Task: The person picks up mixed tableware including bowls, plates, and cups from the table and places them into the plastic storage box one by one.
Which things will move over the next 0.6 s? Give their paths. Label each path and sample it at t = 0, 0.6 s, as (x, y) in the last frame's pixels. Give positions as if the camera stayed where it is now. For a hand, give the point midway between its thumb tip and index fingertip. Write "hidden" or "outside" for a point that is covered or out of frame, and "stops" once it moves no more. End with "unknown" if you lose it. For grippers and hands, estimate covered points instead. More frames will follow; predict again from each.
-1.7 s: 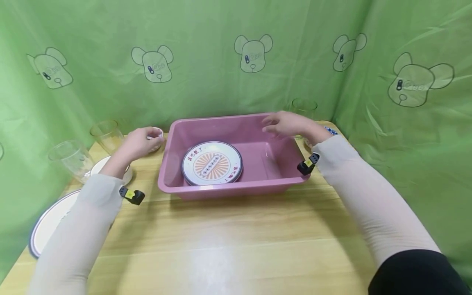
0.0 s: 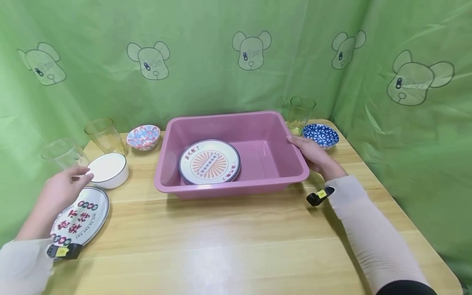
left hand: (105, 170) (92, 179)

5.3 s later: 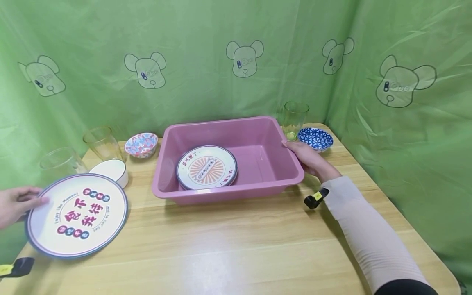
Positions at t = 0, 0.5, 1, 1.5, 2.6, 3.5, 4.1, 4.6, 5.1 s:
white plate with red characters and colored circles: hidden hidden (83, 183) (89, 163) (122, 137) (156, 125) (180, 121) (193, 121) (204, 125)
right hand: (292, 145) (292, 145) (292, 145) (292, 146) (292, 146) (280, 118) (262, 106) (252, 103) (246, 104)

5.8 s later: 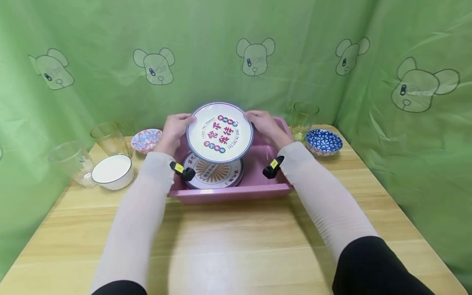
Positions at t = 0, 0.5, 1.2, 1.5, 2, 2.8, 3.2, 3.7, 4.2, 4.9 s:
white plate with red characters and colored circles: (220, 133) (220, 135) (216, 144) (213, 149) (212, 155) (212, 160) (212, 162) (214, 165) stops
left hand: (207, 117) (207, 121) (207, 125) (207, 127) (206, 131) (206, 139) (206, 144) (209, 151) (209, 151) (209, 145)
right hand: (255, 115) (255, 119) (251, 133) (250, 141) (249, 151) (250, 157) (249, 156) (250, 155) (249, 154) (252, 147)

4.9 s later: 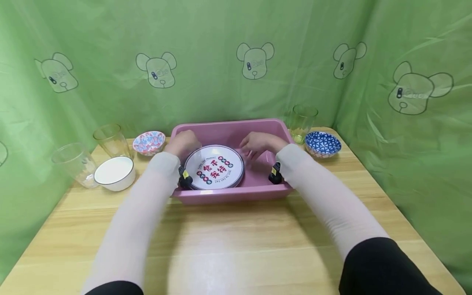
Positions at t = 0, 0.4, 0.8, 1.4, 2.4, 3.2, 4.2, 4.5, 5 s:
left hand: (209, 147) (209, 139) (200, 134) (184, 132) (163, 141) (160, 146) (159, 150) stops
right hand: (252, 149) (256, 145) (264, 139) (281, 133) (298, 144) stops

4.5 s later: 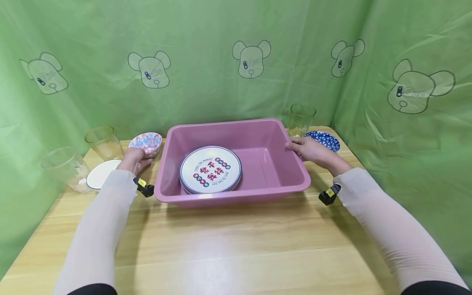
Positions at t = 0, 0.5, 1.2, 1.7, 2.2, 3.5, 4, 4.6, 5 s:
pink and blue floral bowl: (145, 144) (149, 146) (145, 140) (138, 132) (135, 125) (172, 117) (191, 115) (209, 115) (218, 114)
left hand: (155, 153) (157, 153) (150, 148) (141, 137) (136, 128) (170, 118) (188, 117) (206, 115) (215, 115)
right hand: (295, 145) (295, 145) (296, 146) (296, 147) (296, 147) (297, 142) (292, 122) (275, 112) (269, 111)

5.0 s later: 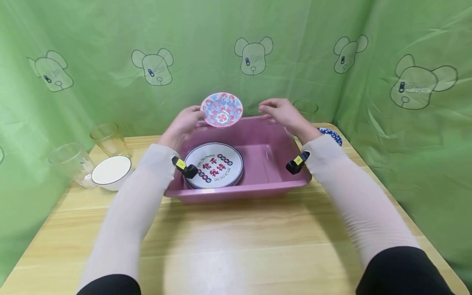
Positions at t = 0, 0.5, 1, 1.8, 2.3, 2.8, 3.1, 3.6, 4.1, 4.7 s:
pink and blue floral bowl: (221, 110) (235, 115) (245, 124) (250, 137) (252, 141) (253, 144) stops
left hand: (218, 112) (231, 115) (241, 122) (248, 136) (250, 143) (251, 148) (252, 150) (253, 148) (250, 140) (237, 127)
right hand: (271, 108) (265, 108) (267, 115) (274, 130) (277, 134) (280, 136) (280, 138) (280, 138) (280, 133) (279, 122)

